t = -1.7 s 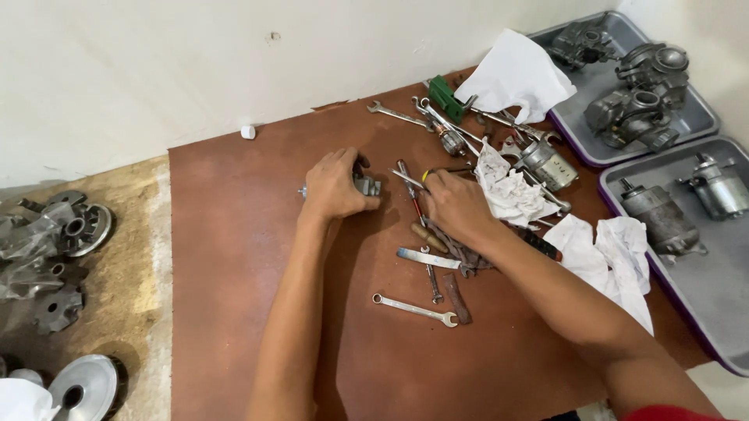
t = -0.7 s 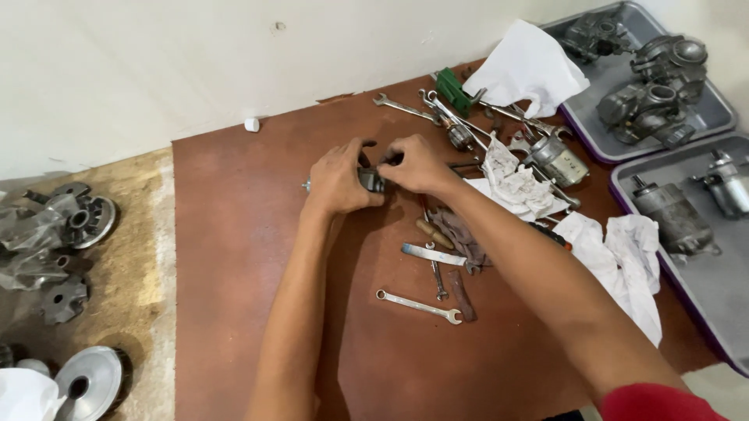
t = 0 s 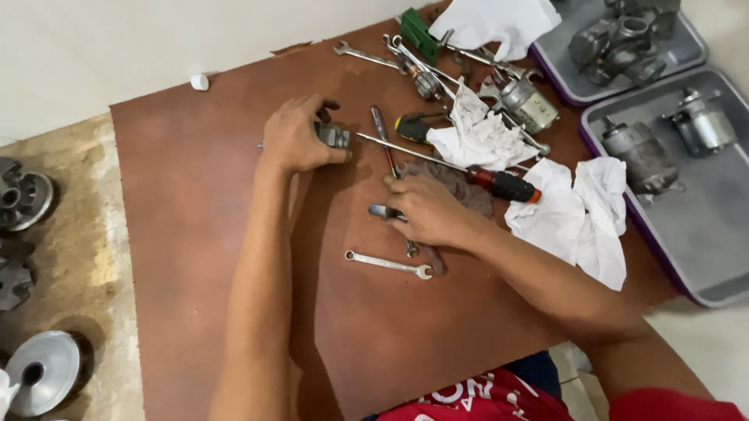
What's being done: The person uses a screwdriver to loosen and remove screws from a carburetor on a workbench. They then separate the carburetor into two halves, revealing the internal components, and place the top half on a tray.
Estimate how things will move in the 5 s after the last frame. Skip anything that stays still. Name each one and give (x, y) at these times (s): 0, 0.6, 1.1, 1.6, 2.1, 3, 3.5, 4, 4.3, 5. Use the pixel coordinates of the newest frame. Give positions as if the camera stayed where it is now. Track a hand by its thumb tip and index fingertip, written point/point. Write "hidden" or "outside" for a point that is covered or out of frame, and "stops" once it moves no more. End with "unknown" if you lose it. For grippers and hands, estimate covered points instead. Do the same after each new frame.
grey metal carburetor: (324, 137) (328, 153) (323, 158) (320, 158) (317, 159) (298, 153) (297, 156) (301, 154) (301, 156) (315, 154)
long screwdriver with red and black handle: (462, 171) (488, 193) (480, 203) (469, 246) (446, 243) (440, 240) (430, 244) (435, 214) (426, 217) (412, 229)
left hand: (347, 156)/(333, 116) (345, 115)/(325, 136) (338, 112)/(316, 136) (338, 111)/(318, 133) (337, 113)/(316, 135) (299, 117)/(293, 138) (304, 122)/(298, 137) (311, 125)/(302, 130) (316, 132)/(307, 128) (344, 138)/(323, 123)
right hand: (391, 225)/(395, 210) (466, 186)/(472, 168) (483, 180)/(477, 154) (474, 202)/(483, 197) (450, 189)/(453, 189) (442, 185)/(449, 185) (442, 185)/(447, 184) (442, 155)/(438, 144) (438, 163)/(453, 161) (436, 183)/(437, 188)

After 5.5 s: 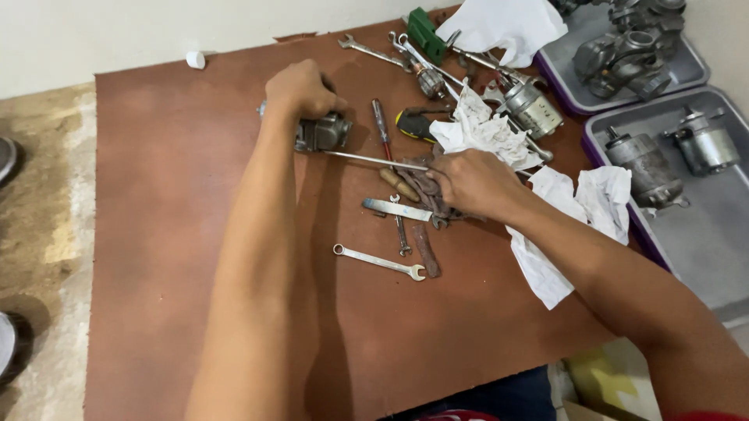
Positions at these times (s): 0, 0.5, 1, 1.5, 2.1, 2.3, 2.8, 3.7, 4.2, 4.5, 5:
long screwdriver with red and black handle: (435, 171) (447, 166) (448, 165) (447, 160) (446, 163) (441, 169) (445, 165) (461, 129) (455, 141) (458, 129) (454, 142)
left hand: (344, 112)/(328, 102) (339, 104)/(327, 97) (337, 106)/(328, 101) (330, 102)/(325, 100) (330, 100)/(325, 98) (330, 99)/(324, 100) (341, 94)/(325, 87) (334, 97)/(325, 99) stops
right hand: (440, 173)/(442, 181) (446, 167)/(445, 154) (428, 167)/(439, 169) (417, 159)/(432, 175) (417, 161)/(420, 169) (414, 166)/(419, 174) (404, 161)/(413, 169) (397, 122)/(407, 131) (404, 136)/(404, 134) (398, 125)/(397, 135) (382, 142)/(381, 132)

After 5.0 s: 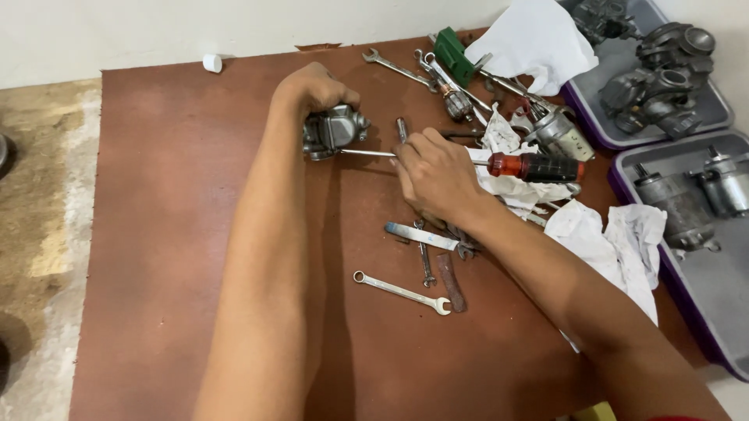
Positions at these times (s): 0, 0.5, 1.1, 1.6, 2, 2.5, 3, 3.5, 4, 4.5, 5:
long screwdriver with red and black handle: (476, 163) (478, 165) (458, 169) (468, 169) (459, 167) (450, 166) (454, 165) (475, 148) (468, 152) (475, 147) (478, 138)
left hand: (352, 107)/(342, 112) (352, 110)/(341, 113) (353, 106)/(340, 109) (351, 101)/(345, 104) (352, 99)/(344, 102) (360, 100)/(349, 98) (363, 104)/(352, 102) (365, 109)/(353, 106) stops
right hand: (401, 159)/(400, 148) (399, 156)/(397, 155) (386, 162)/(395, 160) (434, 172)/(425, 160) (435, 161)/(421, 143) (430, 163)/(417, 152) (431, 161)/(416, 152) (439, 146)/(430, 139) (431, 152)/(438, 147) (427, 143)/(423, 139) (414, 140)/(412, 134)

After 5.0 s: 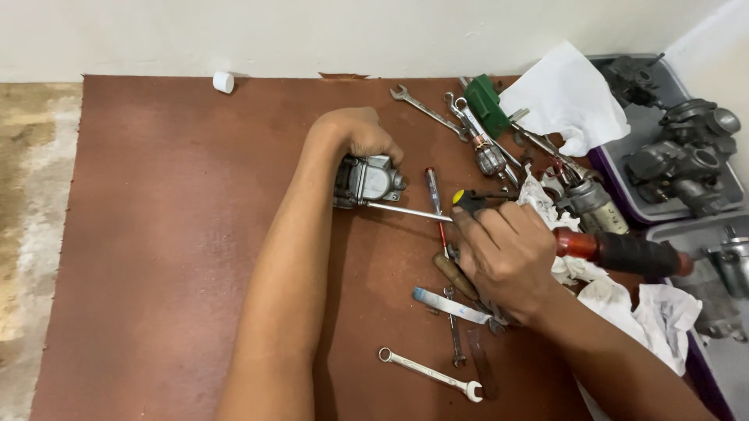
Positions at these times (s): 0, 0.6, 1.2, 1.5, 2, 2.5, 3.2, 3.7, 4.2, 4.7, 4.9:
long screwdriver with red and black handle: (538, 236) (523, 246) (479, 246) (487, 250) (493, 253) (531, 244) (525, 252) (526, 258) (536, 255) (532, 261) (532, 265)
right hand: (460, 224)/(457, 215) (444, 223)/(452, 222) (426, 233)/(429, 222) (510, 268)/(513, 224) (541, 287)/(555, 262) (603, 277)/(629, 247) (591, 299)/(641, 249) (581, 303)/(626, 239) (602, 298)/(649, 256) (593, 301)/(631, 253) (589, 309)/(615, 269)

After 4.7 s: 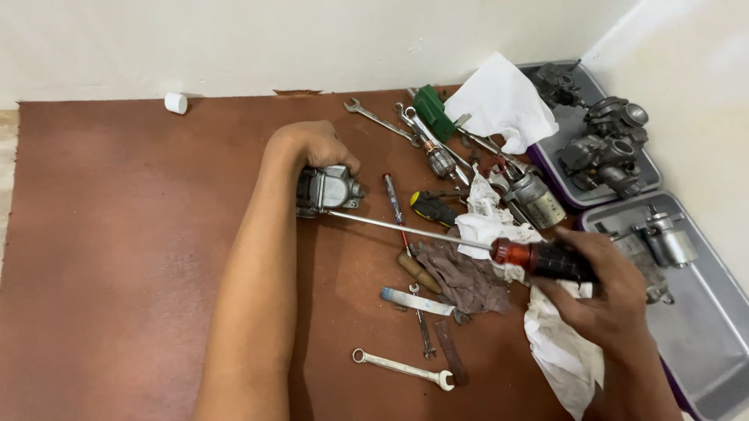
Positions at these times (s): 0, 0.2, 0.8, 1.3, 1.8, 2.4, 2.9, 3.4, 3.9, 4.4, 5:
long screwdriver with red and black handle: (482, 247) (482, 250) (480, 253) (473, 260) (480, 254) (473, 247) (471, 249) (468, 252) (467, 245) (487, 237) (465, 247)
right hand: (536, 276)/(561, 230) (534, 284)/(550, 246) (523, 273)/(533, 244) (500, 285)/(506, 244) (505, 261)/(519, 257) (478, 249)/(475, 238) (458, 248)/(460, 243) (449, 247)/(450, 249) (451, 244)/(449, 242) (448, 236)/(440, 224) (434, 243)/(426, 229)

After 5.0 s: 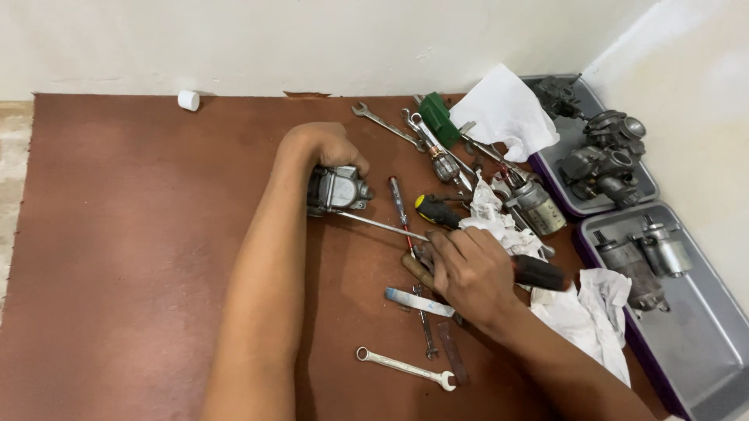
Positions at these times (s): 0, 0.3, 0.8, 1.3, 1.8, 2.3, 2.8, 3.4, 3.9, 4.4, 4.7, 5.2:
long screwdriver with red and black handle: (468, 251) (451, 253) (459, 260) (481, 258) (482, 261) (477, 270) (477, 269) (472, 272) (472, 276) (468, 271) (463, 270) (469, 263)
left hand: (364, 182)/(346, 175) (363, 181)/(346, 175) (361, 176)/(346, 182) (361, 177)/(346, 181) (361, 179)/(345, 182) (362, 179)/(344, 183) (359, 149)/(358, 163) (348, 174)/(352, 171) (347, 173)/(352, 170) (348, 172)/(351, 170) (350, 173)/(352, 171) (357, 175)/(352, 166)
right hand: (439, 247)/(430, 233) (420, 248)/(420, 230) (505, 291)/(512, 264) (569, 260)/(543, 258) (540, 299)/(554, 251) (527, 312)/(536, 280) (522, 306)/(539, 276) (512, 313)/(527, 274) (501, 325)/(516, 265) (491, 293)/(500, 265) (479, 292)/(471, 266) (457, 268)/(471, 273)

